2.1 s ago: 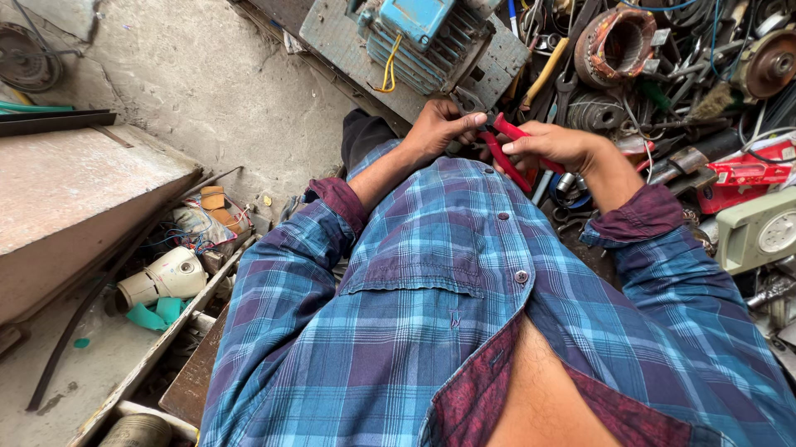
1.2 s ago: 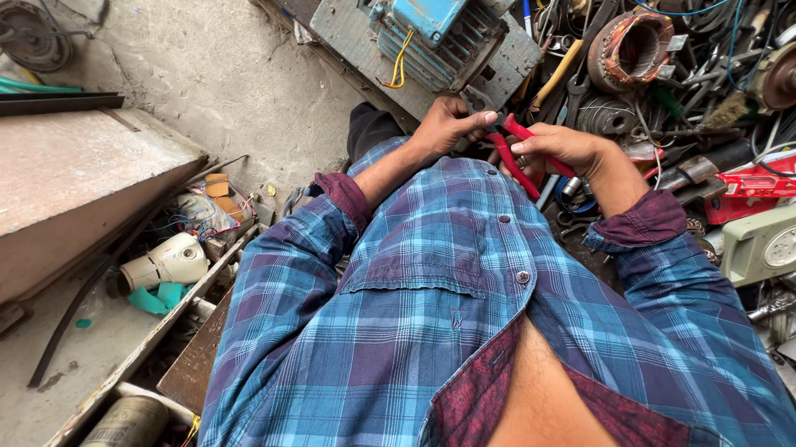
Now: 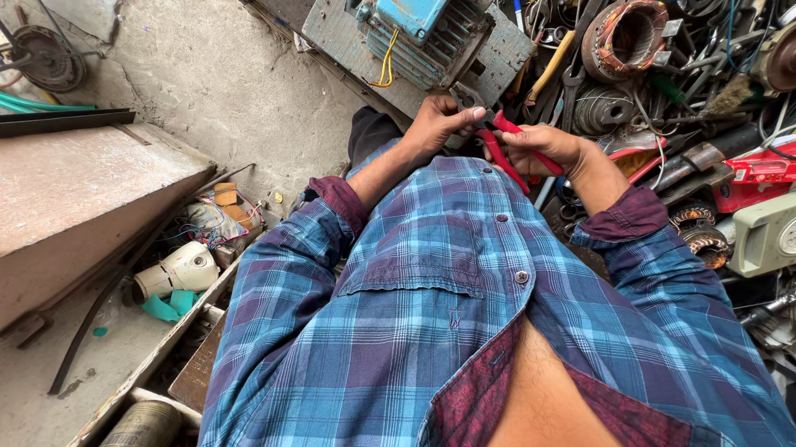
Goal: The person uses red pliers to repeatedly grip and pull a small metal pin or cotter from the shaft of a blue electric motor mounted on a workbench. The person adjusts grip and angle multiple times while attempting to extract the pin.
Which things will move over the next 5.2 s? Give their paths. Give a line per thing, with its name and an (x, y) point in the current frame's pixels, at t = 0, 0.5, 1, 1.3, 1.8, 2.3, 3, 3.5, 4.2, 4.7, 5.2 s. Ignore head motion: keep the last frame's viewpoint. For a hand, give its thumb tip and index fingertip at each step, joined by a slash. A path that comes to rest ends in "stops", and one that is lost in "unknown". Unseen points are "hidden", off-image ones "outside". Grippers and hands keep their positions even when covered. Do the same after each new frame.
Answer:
left hand: (478, 111)/(465, 124) (475, 107)/(466, 119) (470, 111)/(473, 115) (477, 110)/(467, 123) (473, 114)/(476, 106) (476, 110)/(466, 120) (469, 105)/(465, 114) (469, 103)/(465, 115) (463, 103)/(467, 105) (460, 107)/(461, 111) (460, 104)/(462, 110)
right hand: (507, 133)/(485, 144) (499, 142)/(489, 159) (494, 149)/(504, 130) (502, 146)/(493, 155) (498, 144)/(512, 127) (498, 143)/(490, 157) (510, 152)/(493, 140) (517, 150)/(500, 141) (506, 151)/(505, 167) (525, 137)/(503, 145) (520, 141)/(501, 157)

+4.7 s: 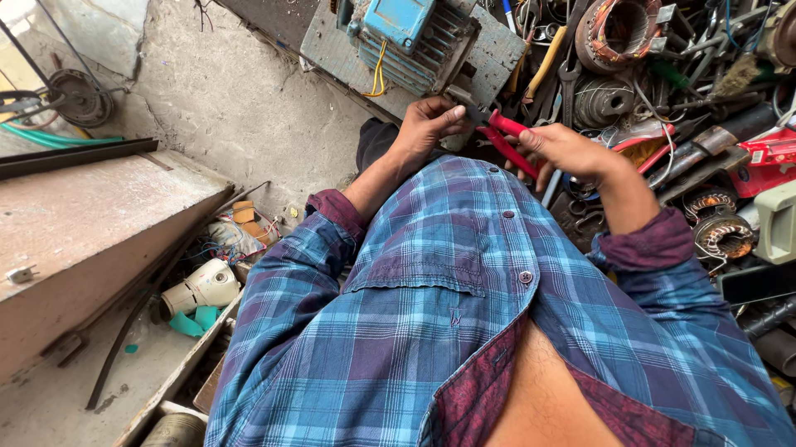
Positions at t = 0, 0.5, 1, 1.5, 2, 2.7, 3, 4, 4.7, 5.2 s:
red-handled pliers: (498, 130) (494, 127) (501, 125) (504, 131) (505, 131) (483, 134) (485, 160) (518, 177) (501, 192) (523, 197)
left hand: (458, 110)/(461, 114) (459, 107)/(462, 113) (462, 108)/(477, 107) (462, 106)/(471, 119) (464, 107)/(472, 123) (439, 99)/(433, 97) (436, 85)/(438, 74) (460, 113)/(478, 96) (488, 158)/(520, 123) (403, 95)/(376, 50)
right hand: (524, 134)/(504, 144) (520, 138)/(502, 156) (517, 154)/(533, 121) (522, 159)/(513, 164) (535, 158)/(509, 153) (503, 168)/(500, 138) (507, 189)/(499, 160) (528, 202)/(526, 174) (507, 222)/(511, 191) (522, 249)/(518, 224)

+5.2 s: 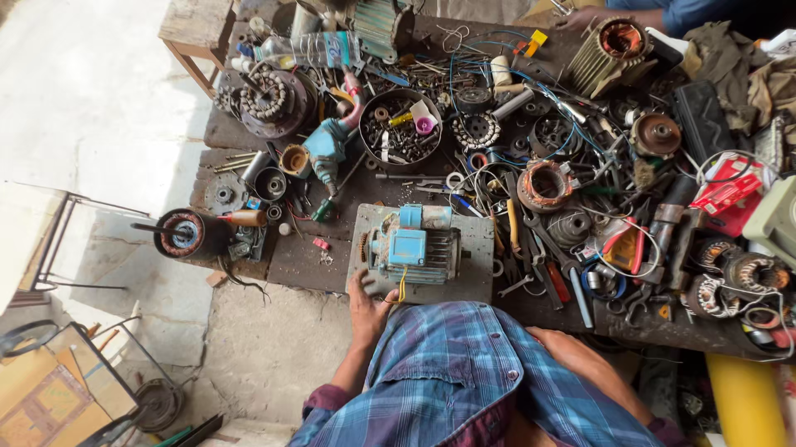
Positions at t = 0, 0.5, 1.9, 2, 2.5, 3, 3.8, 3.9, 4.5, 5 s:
red-handled pliers: (516, 327) (534, 323) (502, 293) (493, 292) (470, 289) (441, 288) stops
left hand: (396, 297)/(368, 279) (396, 285)/(359, 277) (345, 270)/(342, 257) (345, 267)/(341, 255) (347, 297)/(353, 308) (419, 288)/(423, 283) (418, 280)/(421, 277) (420, 278)/(421, 277) (422, 275)/(423, 275) (421, 278)/(414, 282)
right hand: (542, 370)/(527, 350) (538, 340)/(531, 320) (517, 315)/(510, 289) (504, 312)/(497, 286) (490, 300)/(480, 282) (473, 301)/(459, 282) (469, 301)/(456, 283) (470, 300)/(457, 282) (475, 300)/(462, 282) (472, 285)/(465, 300)

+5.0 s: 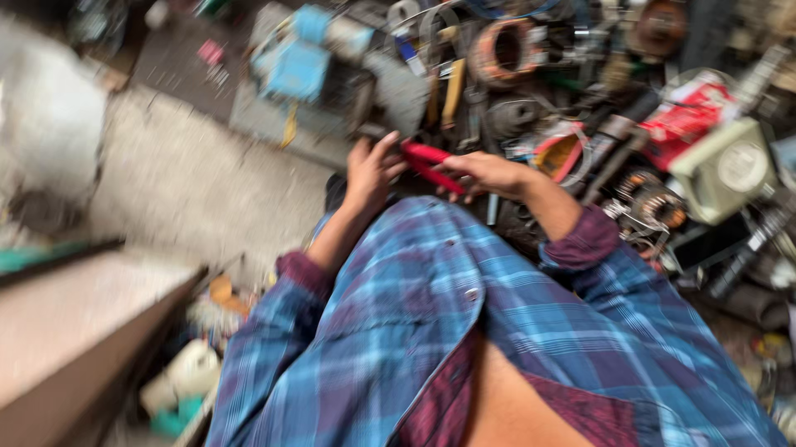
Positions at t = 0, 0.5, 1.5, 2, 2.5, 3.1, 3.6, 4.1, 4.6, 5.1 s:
red-handled pliers: (414, 155) (427, 162) (430, 166) (427, 163) (427, 161) (431, 155) (434, 151) (432, 153) (427, 151) (432, 156)
left hand: (392, 135)/(383, 138) (401, 144)/(400, 140) (407, 149)/(413, 143) (404, 148)/(410, 134) (400, 147)/(407, 138) (404, 141)/(412, 130) (403, 138)/(409, 138) (403, 138)/(406, 144) (398, 144)/(407, 131) (406, 149)/(406, 153)
right hand: (451, 157)/(437, 172) (445, 184)/(451, 195) (452, 193)/(459, 191) (450, 193)/(463, 178) (447, 189)/(455, 176) (449, 184)/(466, 157) (453, 183)/(450, 182) (451, 177)/(452, 183) (449, 181)/(450, 139) (453, 187)/(446, 184)

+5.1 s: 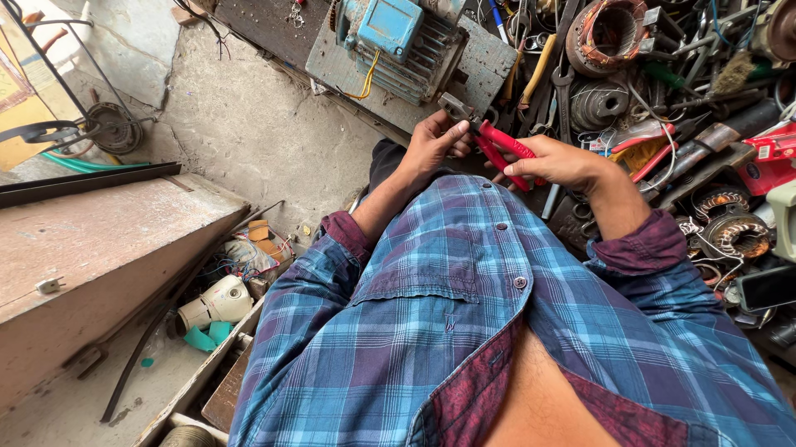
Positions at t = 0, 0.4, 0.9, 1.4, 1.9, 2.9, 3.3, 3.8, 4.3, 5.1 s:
left hand: (463, 125)/(461, 129) (463, 120)/(460, 128) (460, 121)/(464, 117) (457, 118)/(459, 126) (456, 119)/(455, 128) (459, 133)/(463, 112) (456, 125)/(455, 129) (454, 124)/(459, 121) (454, 119)/(455, 121) (450, 115)/(455, 117)
right hand: (505, 173)/(496, 170) (505, 170)/(487, 165) (499, 166)/(495, 162) (513, 171)/(489, 160) (515, 162)/(493, 153) (500, 171)/(506, 134) (502, 173)/(486, 160) (491, 168)/(495, 130) (507, 167)/(492, 142) (498, 158)/(488, 157)

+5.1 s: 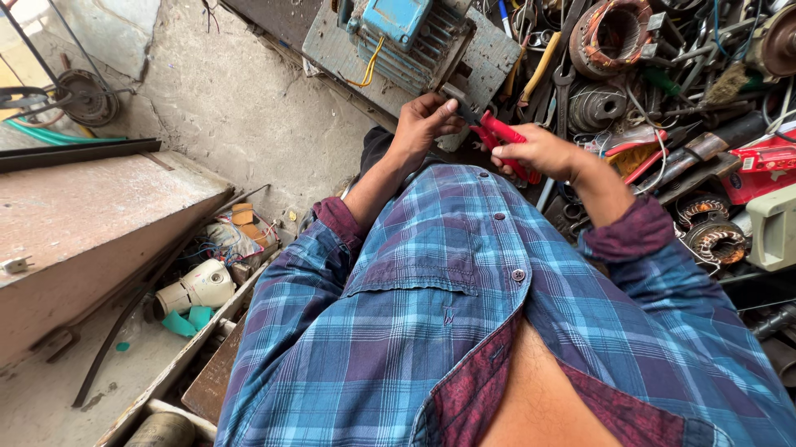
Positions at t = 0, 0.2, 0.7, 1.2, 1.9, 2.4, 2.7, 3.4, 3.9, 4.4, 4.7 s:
left hand: (451, 104)/(456, 108) (454, 111)/(461, 102) (458, 112)/(464, 105) (451, 109)/(453, 118) (459, 122)/(464, 121) (458, 116)/(463, 118) (459, 118)/(467, 111) (458, 112)/(469, 107) (473, 73)/(472, 99) (471, 74)/(466, 102) (476, 73)/(474, 93)
right hand: (497, 153)/(486, 151) (490, 160)/(497, 150) (494, 153)/(506, 115) (501, 152)/(490, 163) (496, 157)/(505, 128) (489, 161)/(492, 155) (489, 161)/(501, 142) (487, 171)/(509, 141) (488, 166)/(517, 129) (508, 157)/(483, 160) (510, 152)/(486, 163)

